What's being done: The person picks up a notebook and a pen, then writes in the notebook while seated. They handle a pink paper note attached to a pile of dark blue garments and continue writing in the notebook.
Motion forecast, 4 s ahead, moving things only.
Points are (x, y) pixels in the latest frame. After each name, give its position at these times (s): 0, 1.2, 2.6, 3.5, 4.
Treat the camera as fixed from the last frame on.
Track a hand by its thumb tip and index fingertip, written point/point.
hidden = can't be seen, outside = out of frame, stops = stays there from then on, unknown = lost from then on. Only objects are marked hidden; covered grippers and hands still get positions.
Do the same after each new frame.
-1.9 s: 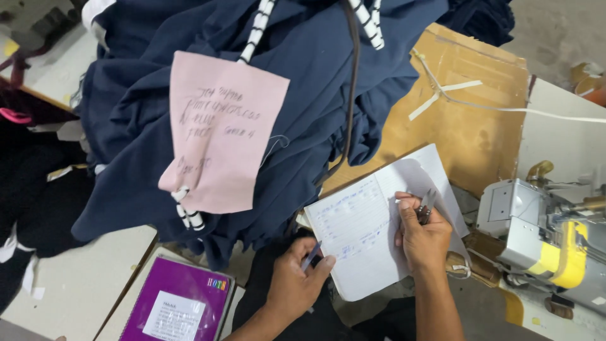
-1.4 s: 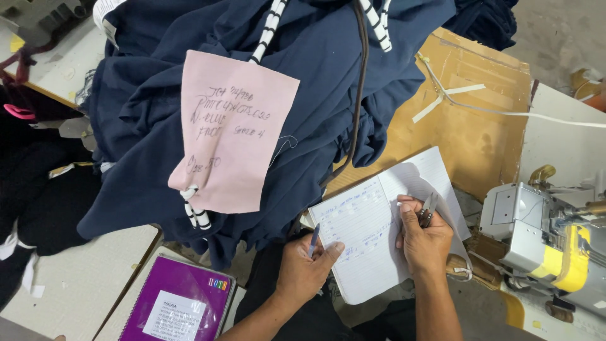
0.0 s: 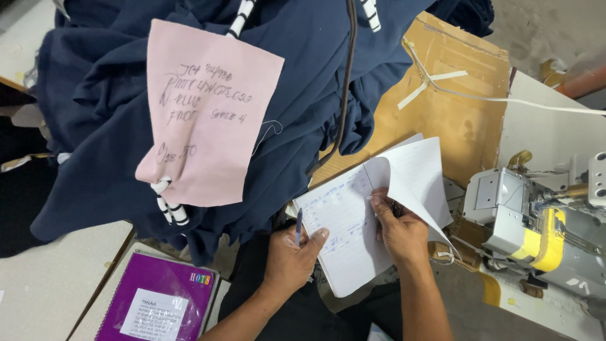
blue ballpoint pen: (298, 231) (298, 236) (292, 255) (289, 254) (294, 256)
black thread snips: (397, 207) (398, 205) (401, 201) stops
left hand: (326, 231)/(311, 252) (328, 233)/(328, 220) (323, 253)/(317, 263) (321, 253)/(317, 262) (325, 256)/(323, 261)

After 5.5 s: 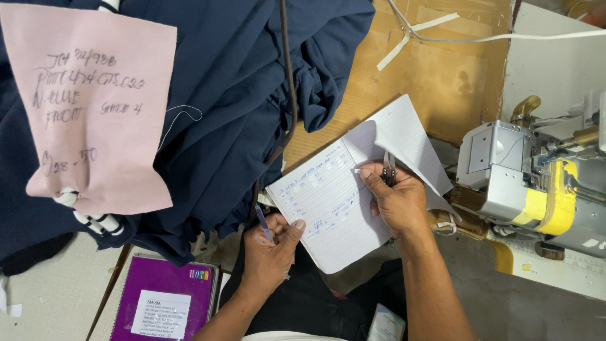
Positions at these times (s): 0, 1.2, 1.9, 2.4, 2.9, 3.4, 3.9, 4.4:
open lined notebook: (360, 184) (355, 186) (337, 189) (334, 188) (334, 190) (331, 190) (333, 191) (350, 188)
black thread snips: (388, 170) hidden (356, 170) (356, 169) (354, 171) (351, 174) (352, 172) (370, 158)
right hand: (363, 170)/(363, 173) (347, 173)/(344, 173) (334, 171)/(336, 173) (335, 171)/(336, 172) (333, 172)/(334, 172) (331, 173)/(333, 171) (330, 172)/(335, 173) (339, 163)/(353, 170)

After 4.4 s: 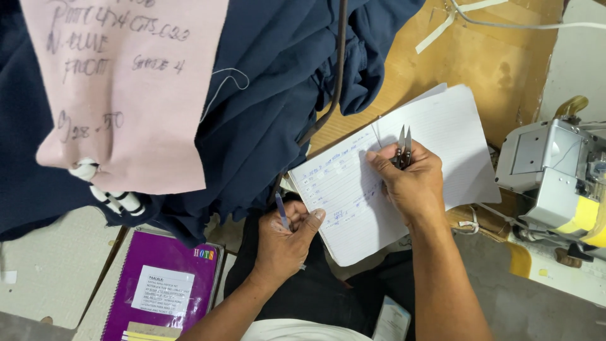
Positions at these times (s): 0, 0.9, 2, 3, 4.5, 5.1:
open lined notebook: (379, 180) (389, 175) (393, 193) (390, 181) (388, 172) (388, 172)
blue ballpoint pen: (283, 216) (272, 267) (426, 163) (407, 159) (433, 106) (456, 110)
black thread snips: (403, 150) (412, 144) (406, 165) (370, 174) (288, 301) (305, 289)
left hand: (322, 212)/(309, 232) (274, 254)/(298, 239) (399, 128)/(398, 130) (393, 126)/(387, 123) (319, 264)/(329, 253) (309, 261)/(311, 261)
right hand: (368, 152)/(383, 161) (425, 143)/(398, 131) (421, 156)/(407, 146) (413, 163)/(410, 154) (439, 143)/(438, 143) (457, 145)/(436, 149)

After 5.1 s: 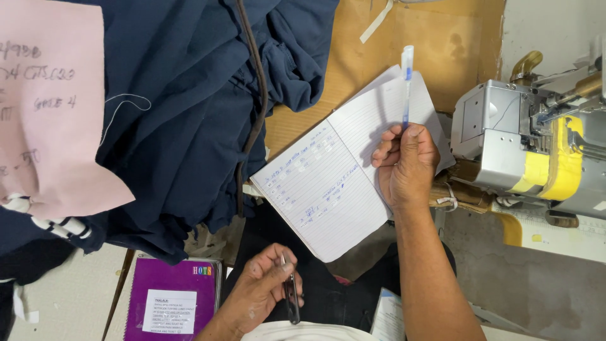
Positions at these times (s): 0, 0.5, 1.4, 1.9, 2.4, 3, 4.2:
open lined notebook: (354, 165) (354, 163) (351, 168) (344, 160) (352, 145) stops
blue ballpoint pen: (406, 93) (395, 96) (417, 120) (405, 145) (413, 139) (418, 159) (418, 158)
black thread snips: (291, 292) (297, 247) (288, 233) hidden hidden hidden hidden
left hand: (291, 264)/(295, 264) (321, 242)/(320, 229) (312, 218)/(317, 211) (297, 188)/(293, 203) (289, 172)/(266, 132) (292, 173)/(283, 143) (289, 172)/(283, 140)
right hand: (413, 127)/(396, 134) (405, 128)/(401, 133) (371, 139)/(380, 142) (359, 121)/(362, 131) (369, 109)/(376, 116) (377, 135)/(382, 140) (376, 136)/(386, 142)

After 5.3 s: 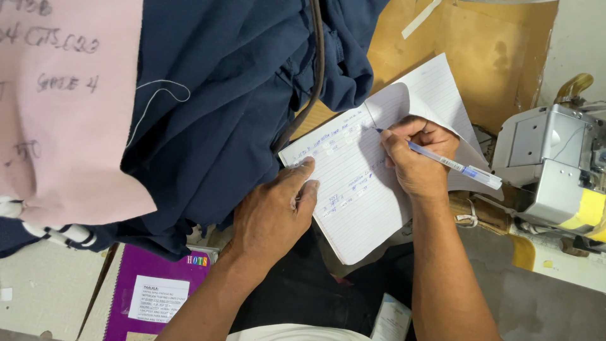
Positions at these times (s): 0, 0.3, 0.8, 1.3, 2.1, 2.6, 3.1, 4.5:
open lined notebook: (377, 159) (377, 157) (368, 161) (368, 163) (365, 165) stops
blue ballpoint pen: (437, 158) (433, 164) (420, 170) (425, 171) (415, 171) (413, 171) (412, 169) (417, 168)
left hand: (314, 185)/(313, 160) (314, 182)/(313, 159) (314, 182)/(314, 160) (346, 132)/(338, 117) (339, 132)/(335, 132) stops
right hand: (384, 131)/(393, 135) (383, 137)/(393, 137) (368, 145)/(378, 147) (372, 143)/(375, 149) (363, 144)/(369, 148) (361, 144)/(367, 146) (363, 138)/(366, 151) (363, 139)/(370, 143)

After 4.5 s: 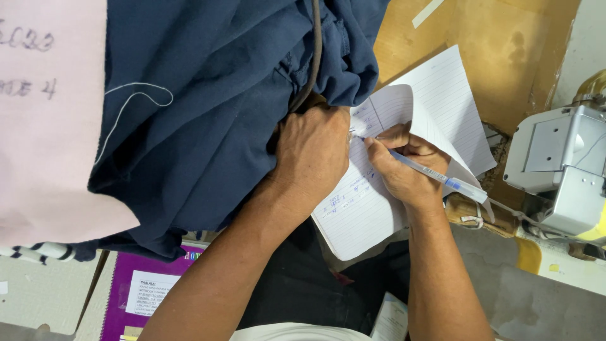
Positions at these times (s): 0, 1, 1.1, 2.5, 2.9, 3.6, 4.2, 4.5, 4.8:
open lined notebook: (366, 163) (366, 163) (366, 163) (387, 159) (387, 159) (395, 156) (389, 159) (380, 173) (381, 182)
blue ballpoint pen: (424, 170) (421, 170) (420, 170) (438, 163) (436, 159) (446, 157) (441, 161) (432, 166) (419, 166)
pink handwritten note: (47, 112) (47, 112) (47, 112) (47, 112) outside (268, 120) (350, 146) (353, 154) (348, 158)
white cord with black stripes: (43, 252) (43, 252) (43, 252) (43, 252) outside outside (152, 14) (164, 21) (161, 22)
right hand: (368, 137)/(375, 141) (368, 137)/(372, 145) (368, 138)/(372, 149) (389, 130)/(395, 136) (388, 123)/(395, 129) (401, 118)/(404, 125) (387, 132)/(394, 134) (376, 152)/(385, 151) (361, 145)/(371, 158)

